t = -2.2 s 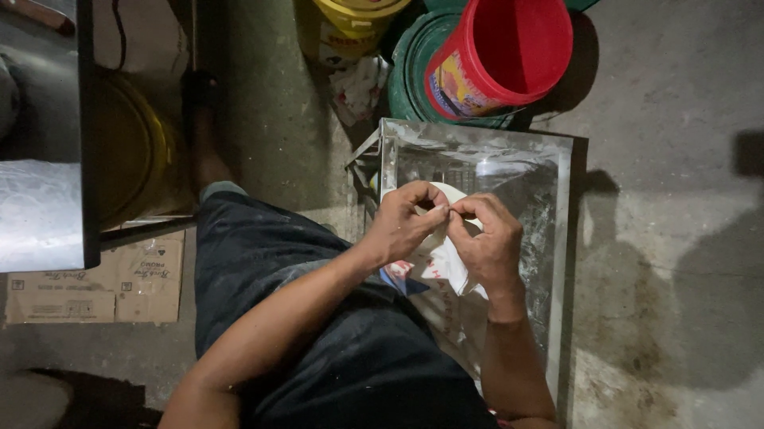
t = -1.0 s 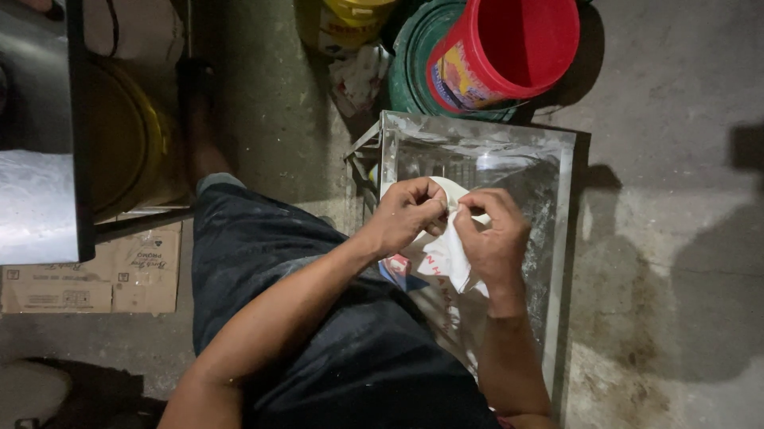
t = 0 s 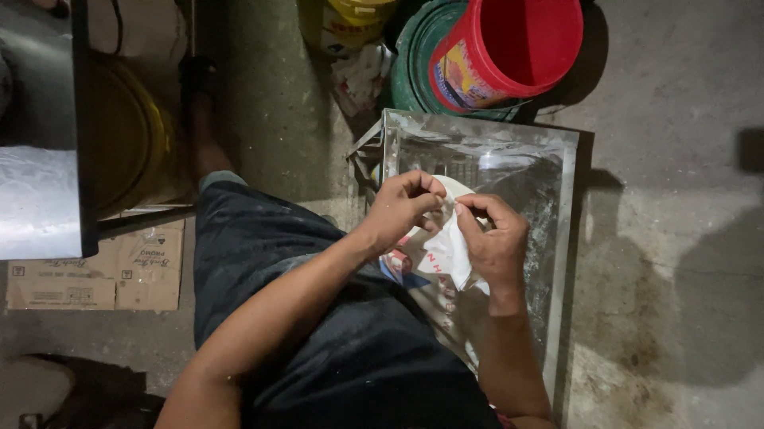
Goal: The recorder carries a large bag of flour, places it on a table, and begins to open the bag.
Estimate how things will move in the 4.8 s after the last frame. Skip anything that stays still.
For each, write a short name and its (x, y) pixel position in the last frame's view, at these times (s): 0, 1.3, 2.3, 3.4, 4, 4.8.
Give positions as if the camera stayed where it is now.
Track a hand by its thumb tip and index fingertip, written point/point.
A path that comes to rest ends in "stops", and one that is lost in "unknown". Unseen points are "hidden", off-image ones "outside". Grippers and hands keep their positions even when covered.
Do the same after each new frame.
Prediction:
left hand: (441, 198)/(441, 198) (455, 207)/(451, 211) (449, 213)/(448, 210) (446, 200)/(444, 202) (439, 196)/(438, 200) (445, 206)/(439, 201)

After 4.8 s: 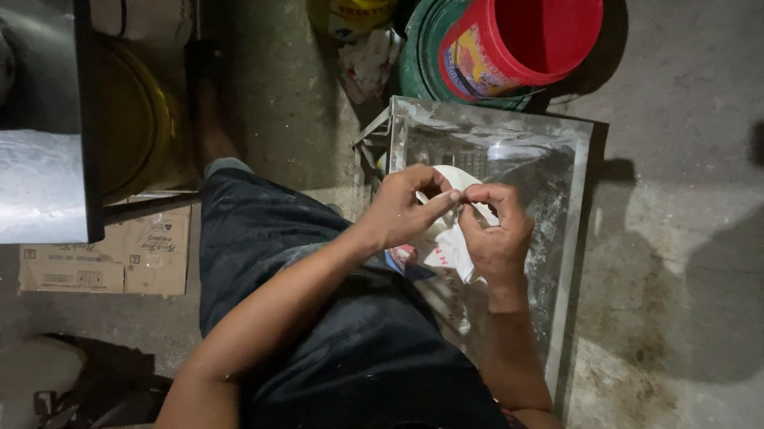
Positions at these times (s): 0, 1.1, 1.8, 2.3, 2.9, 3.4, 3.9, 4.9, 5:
white printed flour sack: (448, 255) (451, 256) (451, 255) (449, 253) (448, 255) (449, 256) (441, 249) (448, 209) (448, 207)
left hand: (454, 197)/(447, 193) (447, 193)/(444, 197) (451, 202)/(455, 192) (451, 197)/(453, 197) (454, 196)/(457, 200) (454, 196)/(458, 201) (394, 169)/(391, 148) outside outside
right hand: (463, 202)/(475, 193) (465, 202)/(487, 193) (470, 200)/(494, 189) (470, 199)/(487, 187) (472, 195)/(470, 193) (478, 194)/(474, 197) (476, 193)/(480, 191) unknown

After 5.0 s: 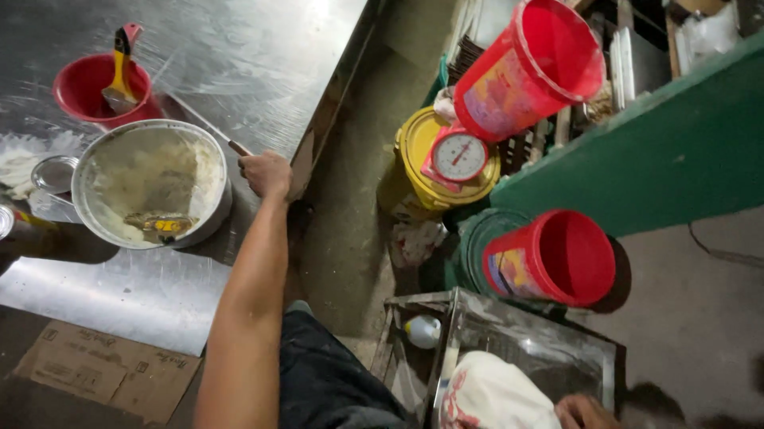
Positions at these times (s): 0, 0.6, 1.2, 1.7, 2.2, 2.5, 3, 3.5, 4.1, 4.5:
white printed flour sack: (495, 396) outside outside outside outside stops
long knife with wooden handle: (217, 132) (512, 347) (554, 416) (548, 419) (556, 420) (560, 411) (455, 335) (245, 244) (274, 264) (274, 264)
left hand: (268, 154)/(247, 161) (458, 400)/(461, 391) outside/(514, 416) outside outside outside (434, 372)/(440, 335) (219, 291)/(203, 286) (347, 292)/(347, 279) (526, 399)/(525, 386)
right hand: (559, 404)/(566, 407) (570, 409)/(571, 406) (573, 404)/(575, 404) (570, 404)/(573, 405) (577, 402)/(580, 404) (583, 391)/(586, 393) (569, 387)/(575, 401) (568, 397)/(579, 376) (561, 408)/(555, 393) (548, 403)/(540, 397)

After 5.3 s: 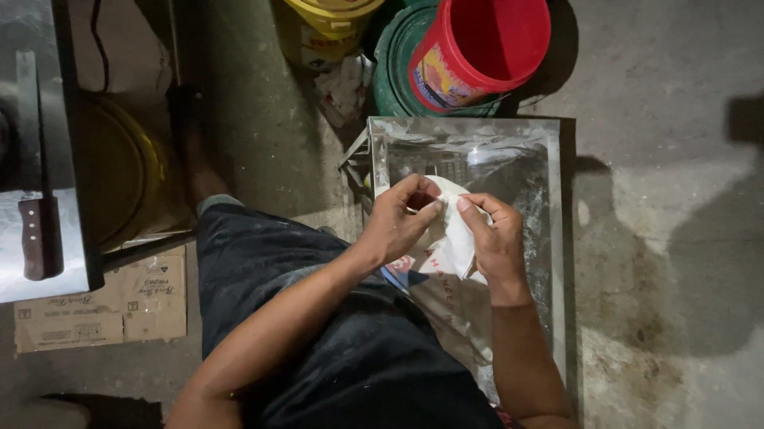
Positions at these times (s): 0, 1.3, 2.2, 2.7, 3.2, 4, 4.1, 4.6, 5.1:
left hand: (440, 205)/(435, 197) (439, 203)/(434, 202) (431, 190)/(430, 192) (444, 209)/(439, 206) (440, 203)/(437, 202) (441, 207)/(439, 207) (442, 207)/(439, 206) (443, 206)/(439, 205) (401, 222)/(401, 215)
right hand: (461, 203)/(455, 202) (466, 199)/(459, 196) (462, 199)/(457, 198) (461, 198)/(456, 197) (459, 200)/(454, 199) (456, 203)/(459, 196) (453, 208)/(455, 198) (458, 202)/(462, 195) (479, 196)/(482, 188)

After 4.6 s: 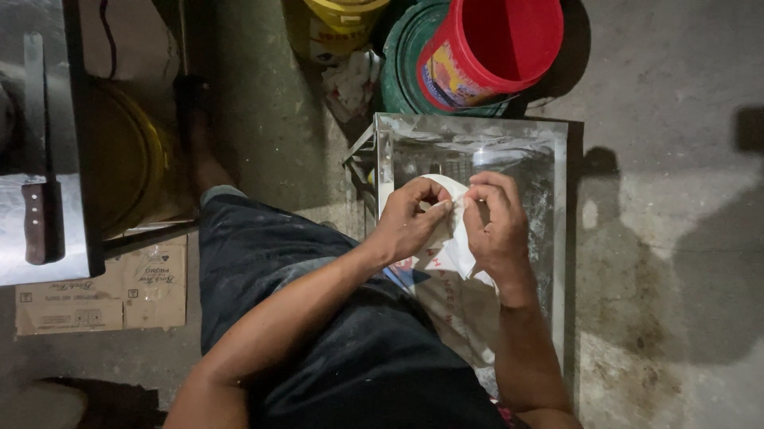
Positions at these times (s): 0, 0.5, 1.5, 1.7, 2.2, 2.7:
left hand: (449, 205)/(446, 204) (406, 219)/(406, 213) (425, 224)/(428, 221) (418, 225)/(431, 223) (426, 226)/(425, 214) (384, 236)/(378, 239)
right hand: (466, 201)/(470, 195) (486, 196)/(490, 188) (463, 219)/(460, 192) (454, 215)/(453, 204) (469, 209)/(468, 209) (515, 189)/(517, 191)

